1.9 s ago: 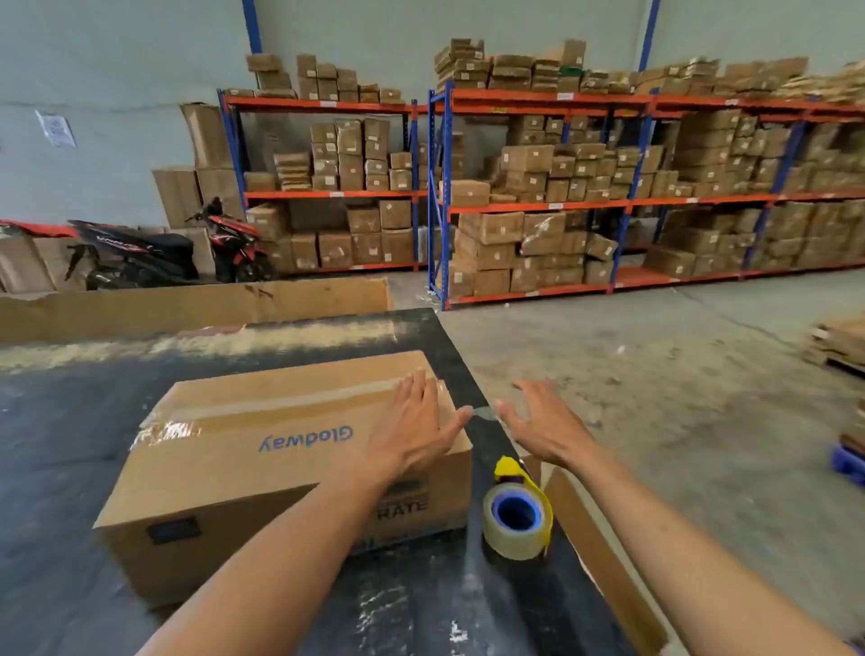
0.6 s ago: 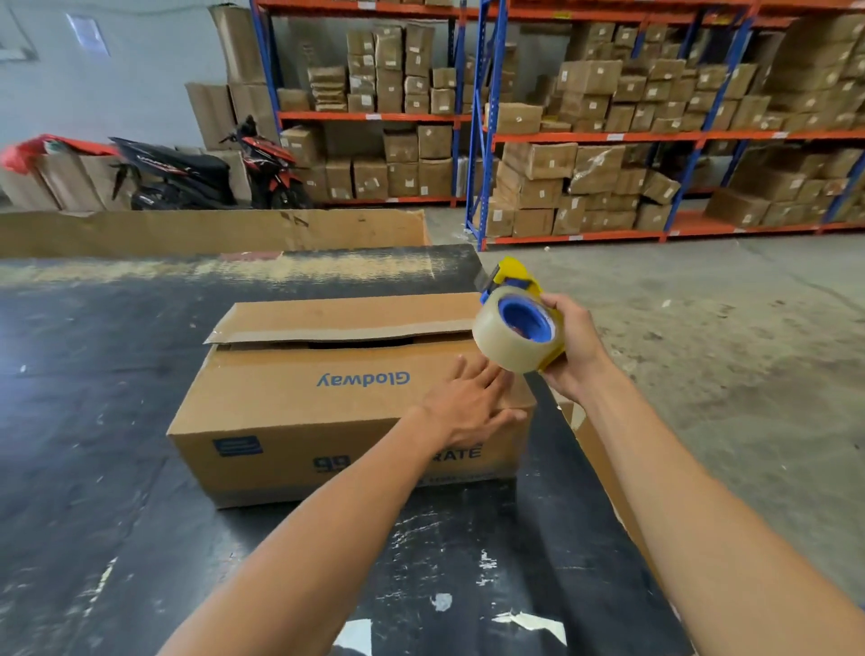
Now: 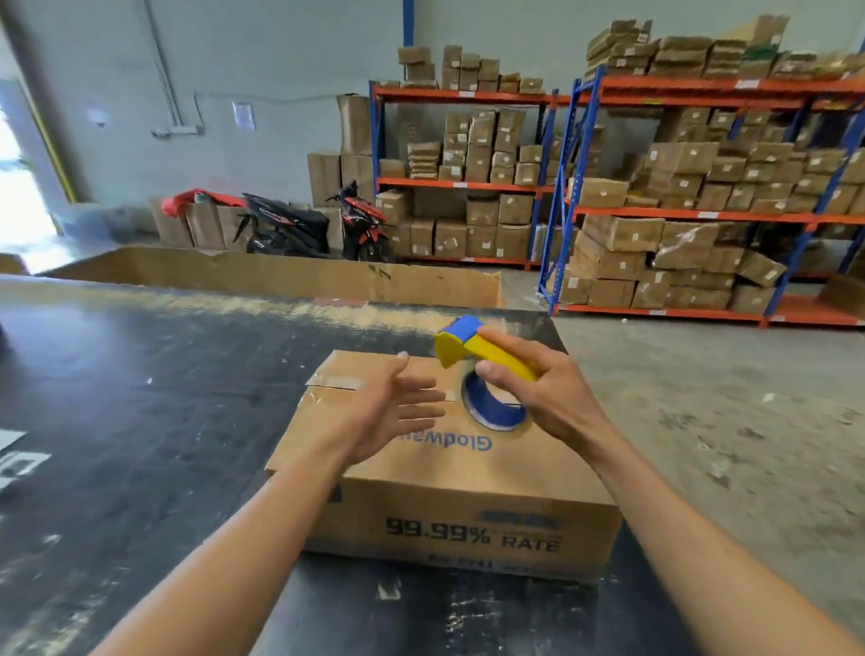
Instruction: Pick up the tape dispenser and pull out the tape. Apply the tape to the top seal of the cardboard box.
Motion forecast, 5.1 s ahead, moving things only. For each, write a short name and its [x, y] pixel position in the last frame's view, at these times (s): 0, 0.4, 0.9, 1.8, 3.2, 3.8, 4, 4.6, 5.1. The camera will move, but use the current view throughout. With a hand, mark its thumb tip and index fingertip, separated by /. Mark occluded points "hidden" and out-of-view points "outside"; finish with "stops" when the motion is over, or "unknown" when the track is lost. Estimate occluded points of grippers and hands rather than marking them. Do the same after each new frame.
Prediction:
yellow and blue tape dispenser with clear tape roll: [489, 373] [441, 385] [394, 377] [377, 376] [382, 380] [448, 398] [449, 400] [487, 395] [526, 404]
left hand: [414, 365]/[438, 388] [374, 338]/[390, 357] [336, 360]/[337, 344] [299, 397]/[294, 387] [324, 400]/[329, 377] [394, 412]/[384, 380] [422, 429]/[414, 392] [429, 432]/[416, 392] [473, 448]/[448, 395]
right hand: [481, 364]/[482, 328] [439, 410]/[431, 359] [391, 390]/[382, 346] [377, 379]/[362, 364] [377, 379]/[368, 368] [435, 398]/[424, 386] [435, 399]/[424, 385] [472, 396]/[457, 382] [505, 408]/[490, 395]

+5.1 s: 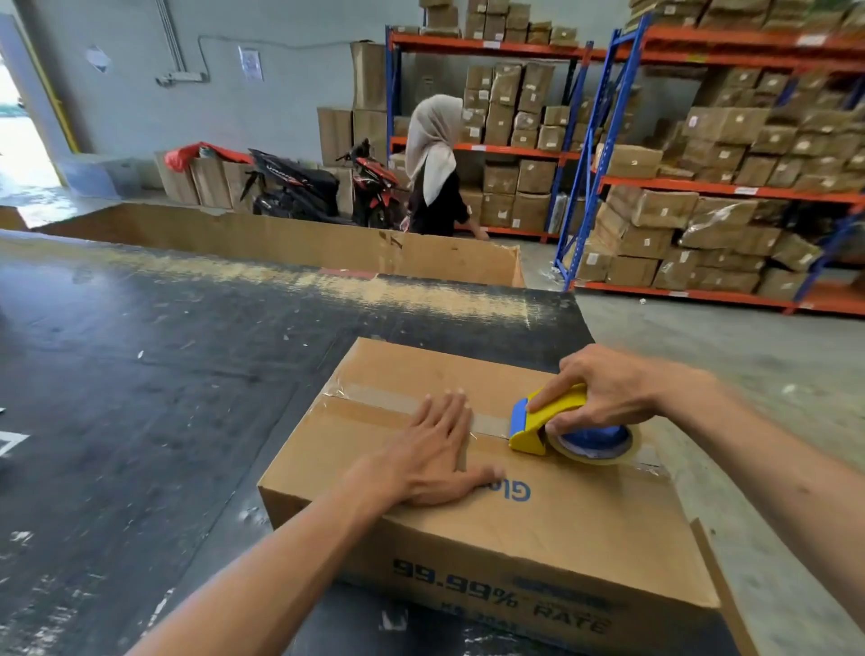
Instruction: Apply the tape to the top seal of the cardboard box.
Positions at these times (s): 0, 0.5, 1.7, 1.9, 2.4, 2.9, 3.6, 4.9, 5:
yellow and blue tape dispenser with clear tape roll: [572, 426] [551, 406] [631, 419] [640, 417] [731, 447] [762, 458] [735, 474] [567, 473] [565, 479]
Glodway cardboard box: [487, 500] [487, 500] [487, 500] [487, 500] [487, 500] [487, 500] [487, 500] [485, 460] [485, 459]
left hand: [500, 468]/[470, 398] [505, 451]/[479, 387] [605, 484]/[561, 399] [603, 482]/[563, 400] [622, 487]/[572, 401] [671, 498]/[626, 413] [639, 441]/[605, 394] [537, 531]/[535, 462] [539, 533]/[534, 460]
right hand: [543, 425]/[523, 405] [524, 402]/[505, 382] [604, 416]/[579, 395] [621, 417]/[592, 394] [713, 455]/[679, 424] [749, 468]/[706, 434] [718, 483]/[686, 456] [557, 449]/[559, 407] [556, 453]/[556, 411]

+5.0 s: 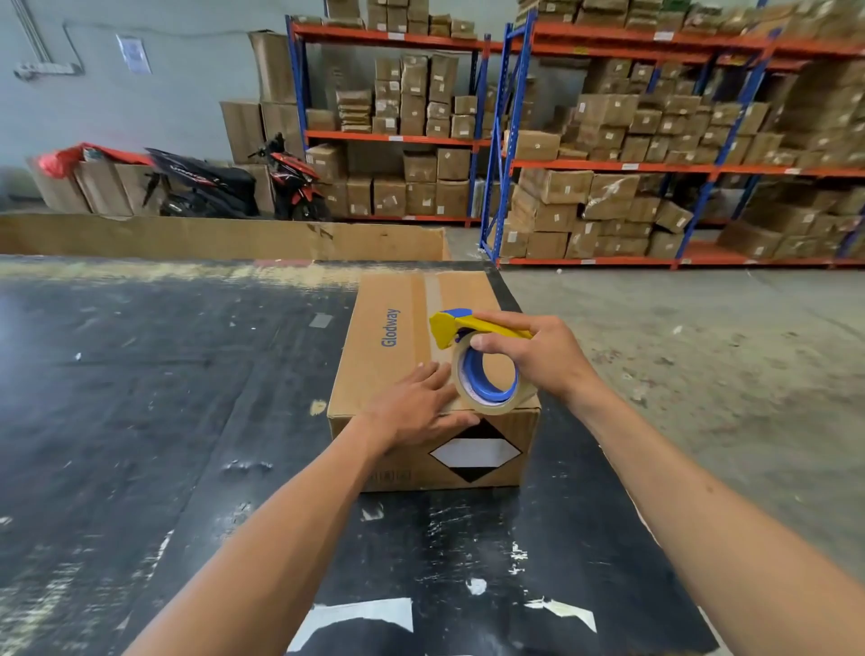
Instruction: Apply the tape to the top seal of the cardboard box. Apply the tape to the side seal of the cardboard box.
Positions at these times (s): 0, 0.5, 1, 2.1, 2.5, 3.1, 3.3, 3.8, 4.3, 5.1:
yellow and blue tape dispenser with clear tape roll: [482, 357] [510, 368] [462, 387] [418, 407] [415, 407] [415, 406] [413, 406] [476, 404] [477, 403] [533, 399]
left hand: [474, 414]/[467, 372] [394, 335]/[430, 346] [381, 335]/[409, 367] [328, 406]/[310, 383] [337, 403]/[284, 376] [374, 417]/[378, 376] [376, 418]/[375, 380] [378, 421]/[379, 375] [419, 417]/[431, 375] [427, 416]/[436, 374]
right hand: [474, 339]/[472, 313] [502, 367]/[498, 325] [464, 415]/[445, 372] [424, 436]/[398, 413] [413, 432]/[387, 407] [413, 429]/[380, 401] [414, 430]/[382, 403] [482, 428]/[452, 409] [484, 429]/[453, 410] [549, 426]/[513, 405]

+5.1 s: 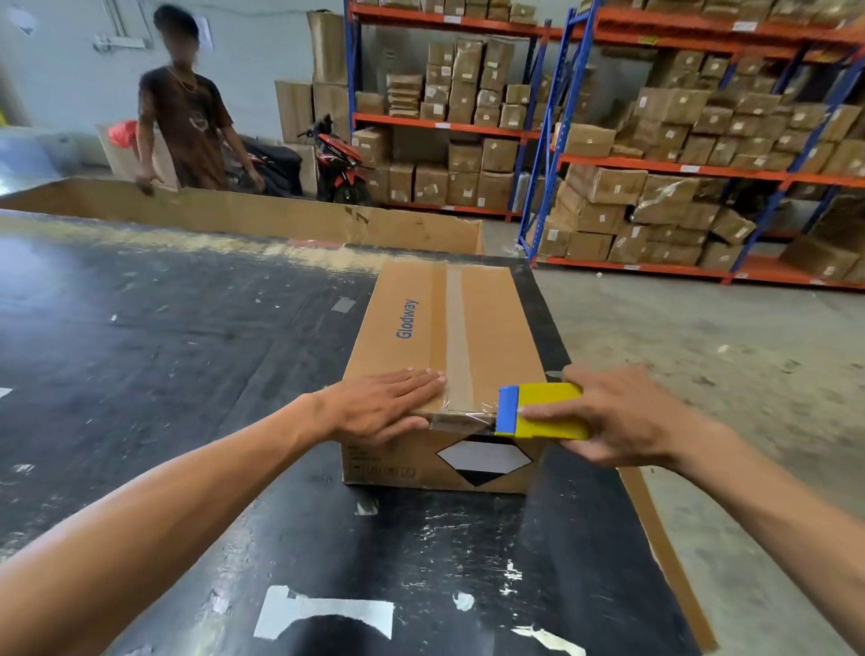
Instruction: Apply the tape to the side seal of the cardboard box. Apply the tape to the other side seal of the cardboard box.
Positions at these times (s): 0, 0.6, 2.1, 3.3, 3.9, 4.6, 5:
yellow and blue tape dispenser with clear tape roll: [543, 413] [547, 411] [609, 421] [623, 392] [536, 371] [525, 350] [512, 331]
Glodway cardboard box: [443, 372] [447, 374] [455, 372] [443, 377] [420, 375] [410, 374] [400, 381]
left hand: [429, 417]/[445, 373] [482, 424]/[490, 376] [517, 422]/[519, 377] [543, 398]/[508, 361] [475, 399]/[442, 354] [426, 409]/[414, 347] [442, 433]/[428, 342]
right hand: [558, 444]/[521, 417] [560, 442]/[522, 417] [629, 459]/[591, 429] [616, 393]/[603, 362] [524, 354]/[527, 329] [517, 331]/[525, 306] [503, 310]/[511, 285]

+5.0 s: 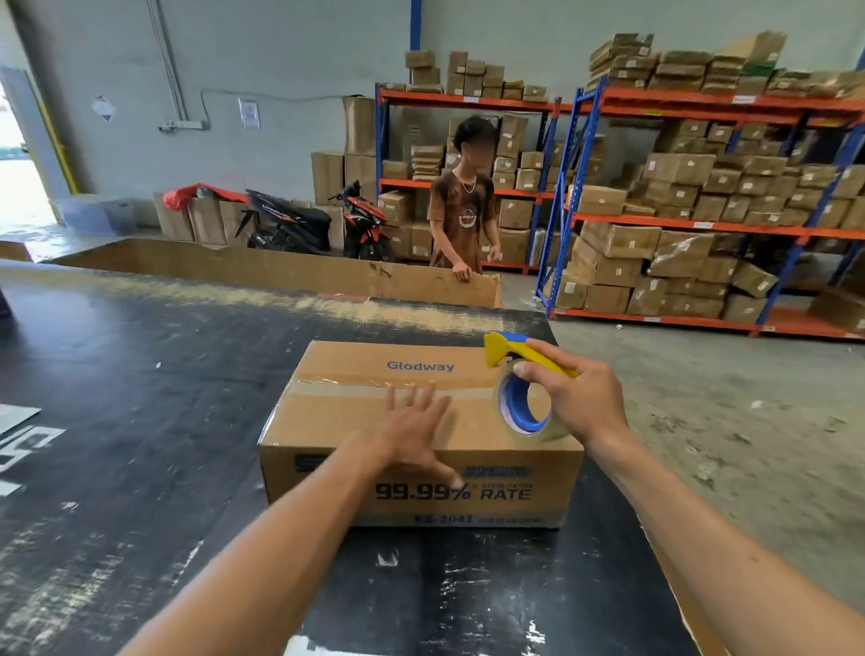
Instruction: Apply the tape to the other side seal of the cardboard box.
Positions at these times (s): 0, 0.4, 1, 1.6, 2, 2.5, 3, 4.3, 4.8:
yellow and blue tape dispenser with clear tape roll: [527, 384] [546, 402] [571, 399] [554, 406] [534, 407] [496, 416] [515, 421] [514, 431] [460, 454]
Glodway cardboard box: [422, 430] [414, 433] [392, 430] [439, 433] [449, 428] stops
left hand: [461, 482]/[448, 392] [464, 480]/[474, 416] [544, 459]/[496, 409] [514, 478]/[465, 405] [467, 484]/[462, 410] [467, 483]/[462, 414] [465, 481]/[463, 410] [371, 380]/[394, 406] [359, 433]/[359, 427]
right hand: [518, 364]/[525, 341] [538, 380]/[547, 356] [561, 377]/[569, 355] [546, 385]/[554, 366] [526, 389]/[535, 368] [489, 393]/[497, 369] [504, 401]/[512, 370] [514, 461]/[499, 417] [468, 496]/[438, 452]

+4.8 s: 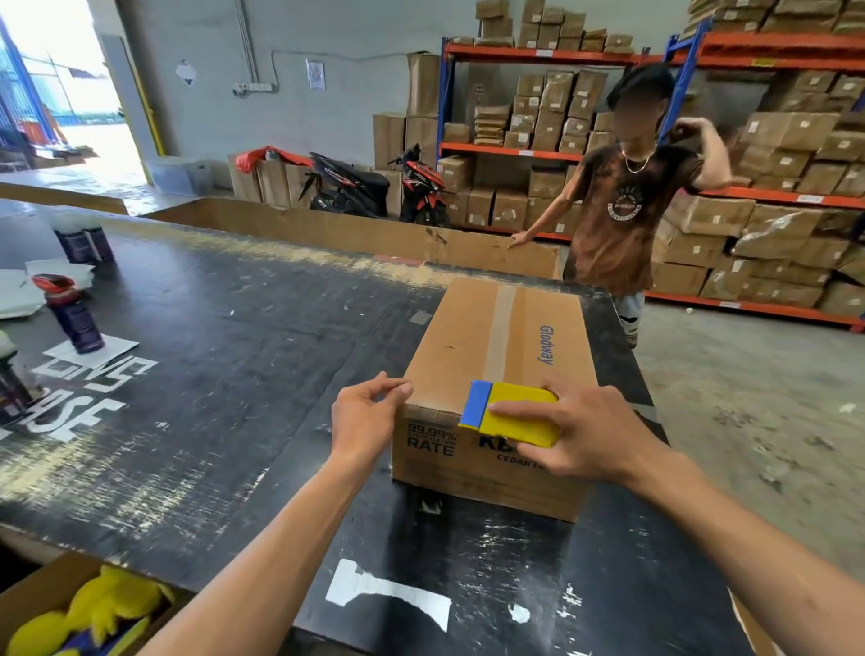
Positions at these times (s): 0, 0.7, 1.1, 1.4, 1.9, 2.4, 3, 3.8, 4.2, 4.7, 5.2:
yellow and blue tape dispenser with clear tape roll: [511, 414] [490, 411] [485, 410] [506, 413] [539, 414] [593, 426] [612, 433] [665, 445] [715, 458] [645, 472] [678, 489]
left hand: [411, 386]/[412, 380] [395, 387]/[357, 350] [446, 411]/[459, 376] [445, 411]/[455, 372] [475, 413]/[484, 367] [487, 420]/[496, 377] [551, 433]/[556, 389] [593, 444]/[595, 398] [591, 444]/[592, 397] [588, 445]/[591, 399] [629, 444]/[611, 428]
right hand: [516, 455]/[489, 409] [483, 432]/[459, 394] [477, 431]/[453, 395] [502, 434]/[476, 401] [537, 435]/[506, 402] [603, 461]/[561, 429] [625, 465]/[582, 437] [682, 481]/[636, 444] [740, 514]/[694, 468] [664, 502]/[641, 481] [670, 466]/[666, 452]

